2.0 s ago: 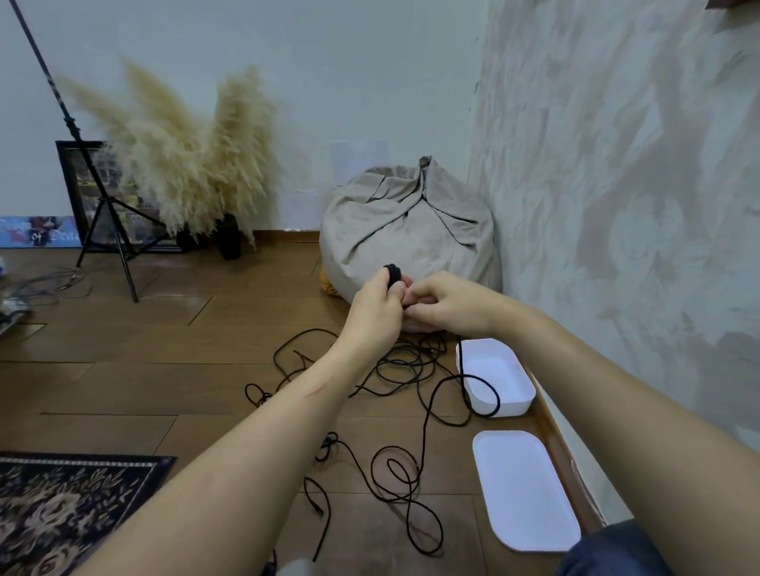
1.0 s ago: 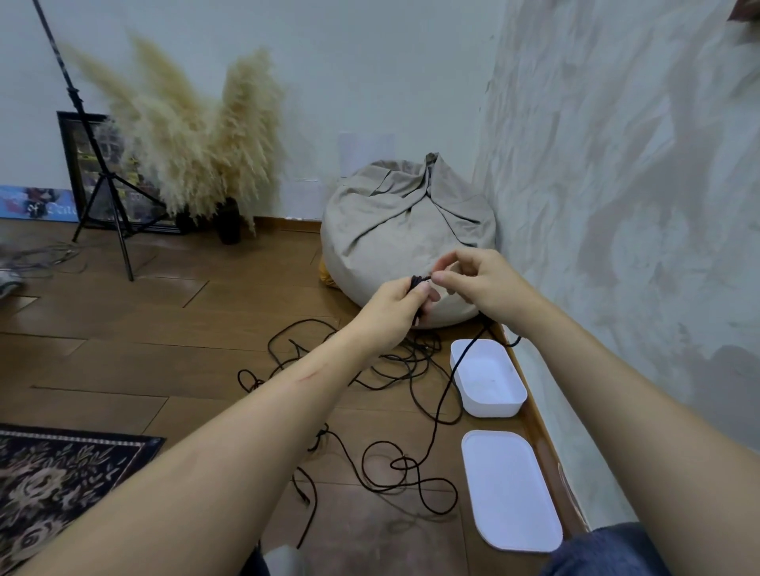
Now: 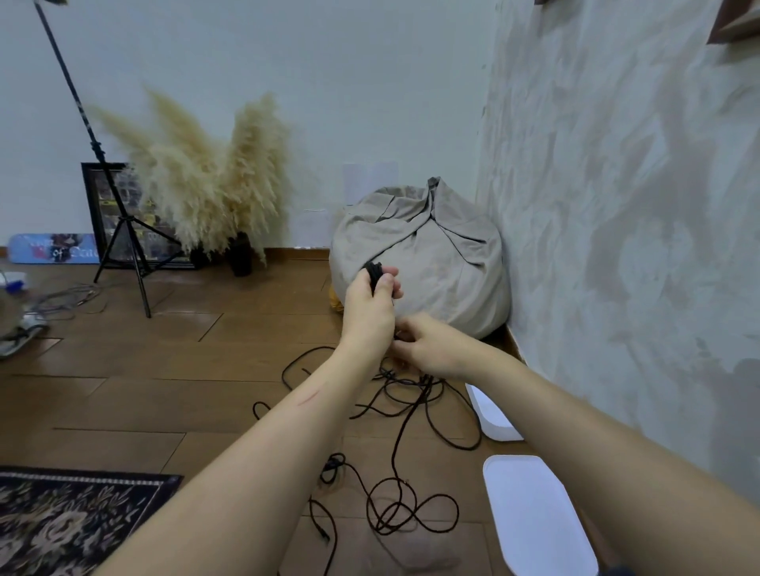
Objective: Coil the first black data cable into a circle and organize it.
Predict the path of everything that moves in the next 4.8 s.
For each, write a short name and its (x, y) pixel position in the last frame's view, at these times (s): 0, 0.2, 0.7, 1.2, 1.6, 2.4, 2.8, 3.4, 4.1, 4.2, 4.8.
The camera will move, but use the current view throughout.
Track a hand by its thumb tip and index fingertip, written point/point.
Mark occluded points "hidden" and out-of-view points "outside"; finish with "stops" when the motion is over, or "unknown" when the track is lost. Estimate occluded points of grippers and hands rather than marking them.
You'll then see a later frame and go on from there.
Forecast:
black data cable: (374, 274) (369, 282) (417, 317) (400, 309) (395, 310) (401, 292) (424, 310) (419, 276) (405, 284) (410, 303) (387, 273)
left hand: (380, 277)/(394, 272) (371, 287)/(383, 287) (420, 316)/(426, 339) (404, 307)/(412, 330) (398, 307)/(404, 331) (405, 291)/(420, 309) (432, 289)/(447, 300) (422, 261)/(441, 262) (406, 281)/(425, 302) (411, 281)/(430, 303) (397, 273)/(410, 281)
right hand: (387, 343)/(387, 353) (389, 359)/(394, 365) (431, 316)/(424, 316) (426, 321)/(422, 312) (434, 322)/(427, 308) (418, 286)/(415, 298) (435, 273)/(433, 279) (424, 256)/(415, 250) (413, 295)/(410, 311) (421, 291)/(416, 304) (421, 272)/(415, 274)

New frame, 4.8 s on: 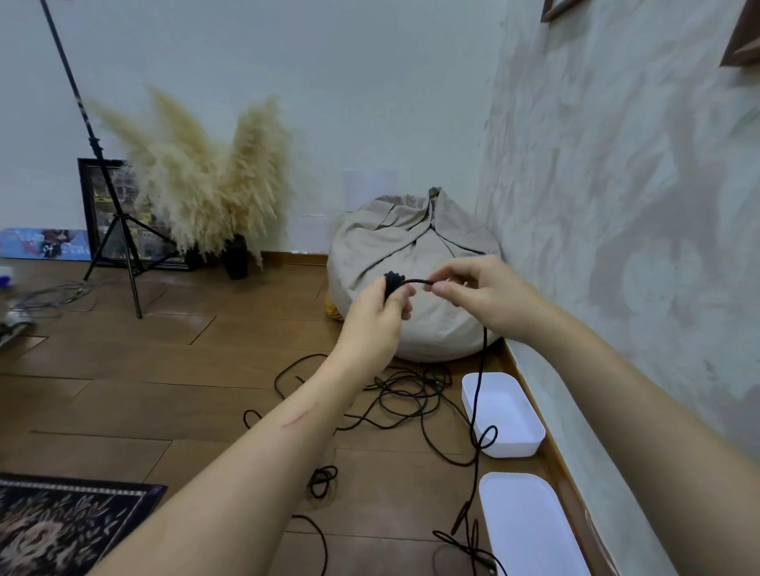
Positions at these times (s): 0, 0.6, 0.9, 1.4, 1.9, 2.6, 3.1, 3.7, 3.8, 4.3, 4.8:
black data cable: (393, 284) (423, 267) (380, 258) (414, 281) (425, 286) (428, 281) (439, 281) (379, 261) (383, 268) (421, 305) (430, 287)
left hand: (404, 284)/(416, 293) (441, 272)/(451, 265) (388, 264)/(400, 256) (423, 283)/(439, 292) (430, 289)/(449, 300) (437, 286)/(454, 297) (446, 287)/(465, 291) (386, 265)/(397, 261) (385, 280)/(396, 277) (429, 307)/(439, 324) (434, 289)/(448, 312)
right hand: (429, 284)/(423, 286) (434, 283)/(418, 283) (393, 320)/(388, 337) (427, 272)/(427, 285) (437, 269)/(434, 277) (441, 264)/(430, 274) (447, 257)/(441, 267) (390, 330)/(386, 347) (397, 336)/(393, 350) (437, 296)/(431, 304) (449, 277)/(428, 277)

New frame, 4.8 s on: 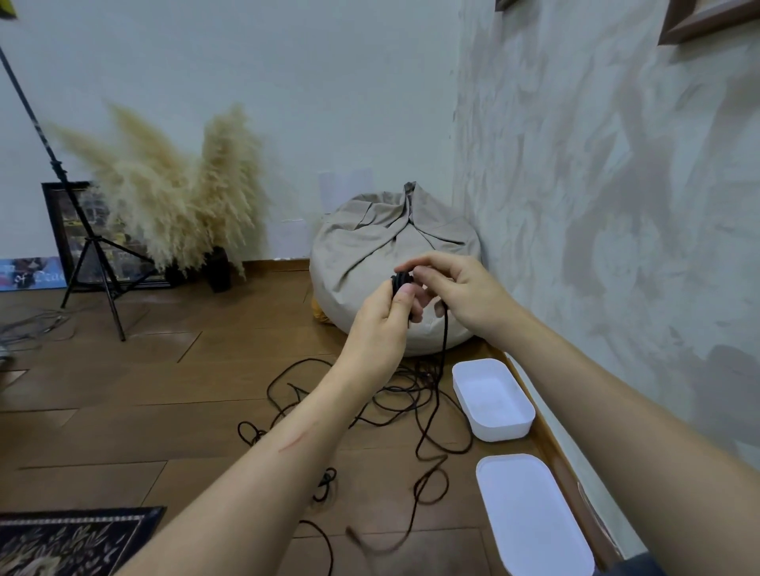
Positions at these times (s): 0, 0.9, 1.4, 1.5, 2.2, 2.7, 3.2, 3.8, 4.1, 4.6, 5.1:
black data cable: (401, 283) (400, 283) (406, 275) (389, 264) (402, 308) (365, 299) (385, 294) (399, 292) (406, 290) (361, 260) (372, 297)
left hand: (405, 284)/(421, 305) (408, 287)/(425, 296) (412, 263)/(426, 276) (397, 248)/(410, 256) (405, 309)/(414, 329) (374, 297)/(374, 315) (394, 294)/(407, 305) (403, 293)/(422, 303) (413, 291)/(429, 300) (371, 264)/(384, 264) (375, 297)/(390, 306)
right hand: (418, 271)/(398, 272) (410, 266)/(408, 273) (416, 277)/(403, 279) (398, 293)/(391, 307) (413, 314)/(412, 328) (406, 301)/(415, 308) (416, 276)/(402, 288) (420, 269)/(410, 279) (422, 269)/(414, 271) (377, 315)/(369, 334) (394, 320)/(390, 337)

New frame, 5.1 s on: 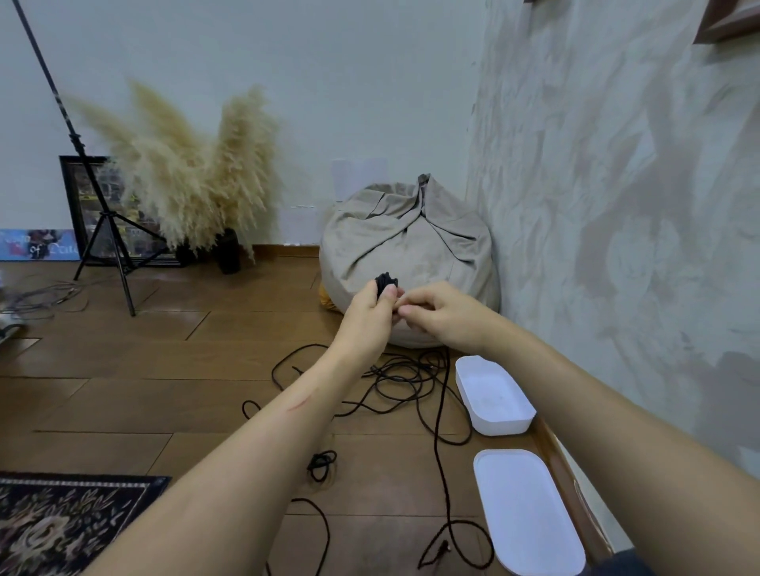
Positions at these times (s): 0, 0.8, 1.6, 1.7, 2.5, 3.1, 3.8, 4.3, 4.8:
black data cable: (385, 284) (400, 292) (410, 294) (413, 294) (422, 285) (416, 280) (428, 285) (404, 257) (383, 287)
left hand: (388, 284)/(402, 295) (414, 294)/(424, 298) (425, 295)/(437, 300) (427, 300)/(438, 301) (434, 287)/(444, 304) (428, 279)/(436, 297) (437, 285)/(452, 296) (410, 254)/(429, 257) (387, 290)/(395, 302)
right hand: (406, 307)/(401, 324) (423, 289)/(419, 291) (428, 278)/(416, 259) (429, 280)/(418, 266) (439, 263)/(423, 268) (440, 261)/(425, 265) (435, 259)/(431, 261) (416, 291)/(404, 298) (410, 305)/(404, 318)

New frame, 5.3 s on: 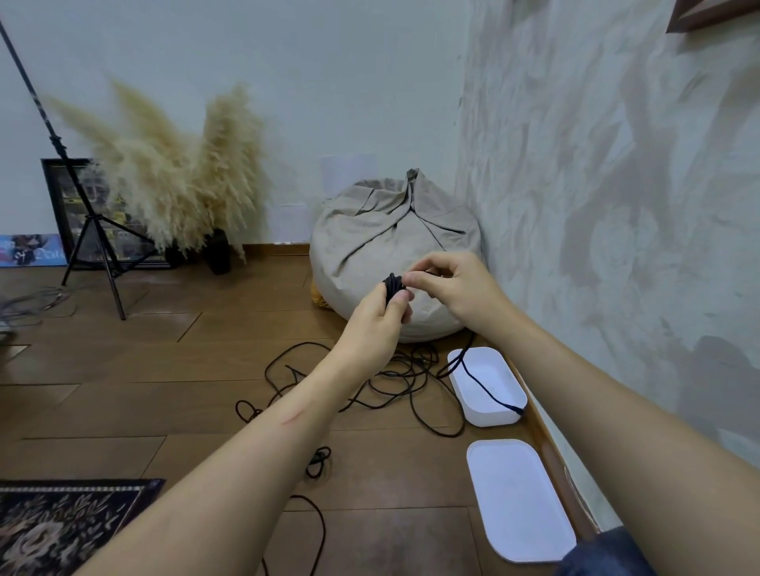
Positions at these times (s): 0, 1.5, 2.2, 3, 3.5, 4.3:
black data cable: (393, 287) (352, 259) (378, 294) (375, 293) (352, 294) (385, 289)
left hand: (402, 287)/(412, 301) (368, 266)/(370, 255) (388, 297)/(393, 306) (383, 297)/(384, 305) (362, 294)/(365, 309) (401, 293)/(405, 286)
right hand: (401, 274)/(403, 281) (374, 328)/(367, 336) (396, 292)/(403, 294) (398, 324)/(421, 324) (412, 306)/(412, 302) (409, 270)/(400, 278)

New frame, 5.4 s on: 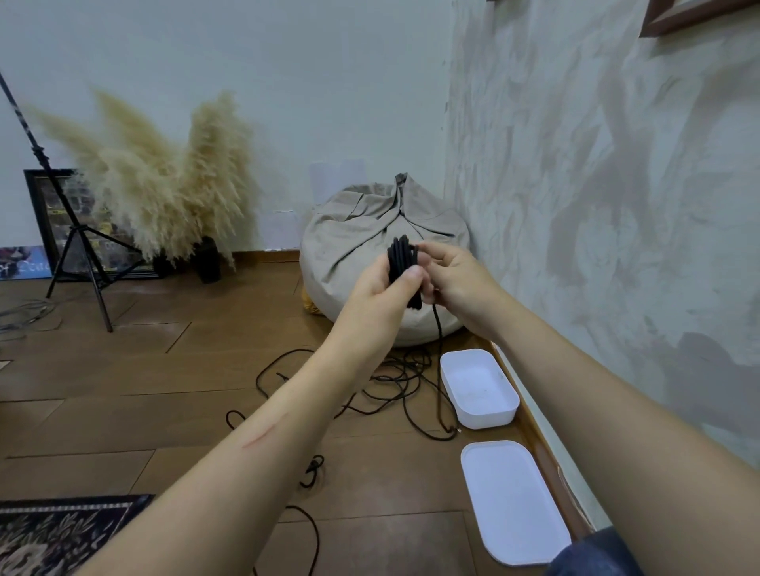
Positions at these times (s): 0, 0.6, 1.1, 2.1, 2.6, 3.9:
black data cable: (403, 261) (358, 284) (373, 303) (396, 300) (388, 286) (345, 292)
left hand: (418, 267)/(431, 266) (364, 285)/(377, 297) (399, 311)/(396, 303) (400, 297)/(417, 310) (392, 284)/(404, 299) (356, 289)/(362, 304)
right hand: (409, 256)/(394, 256) (379, 295)/(374, 316) (389, 298)/(387, 316) (409, 280)/(400, 280) (397, 303)/(377, 293) (373, 328)/(356, 327)

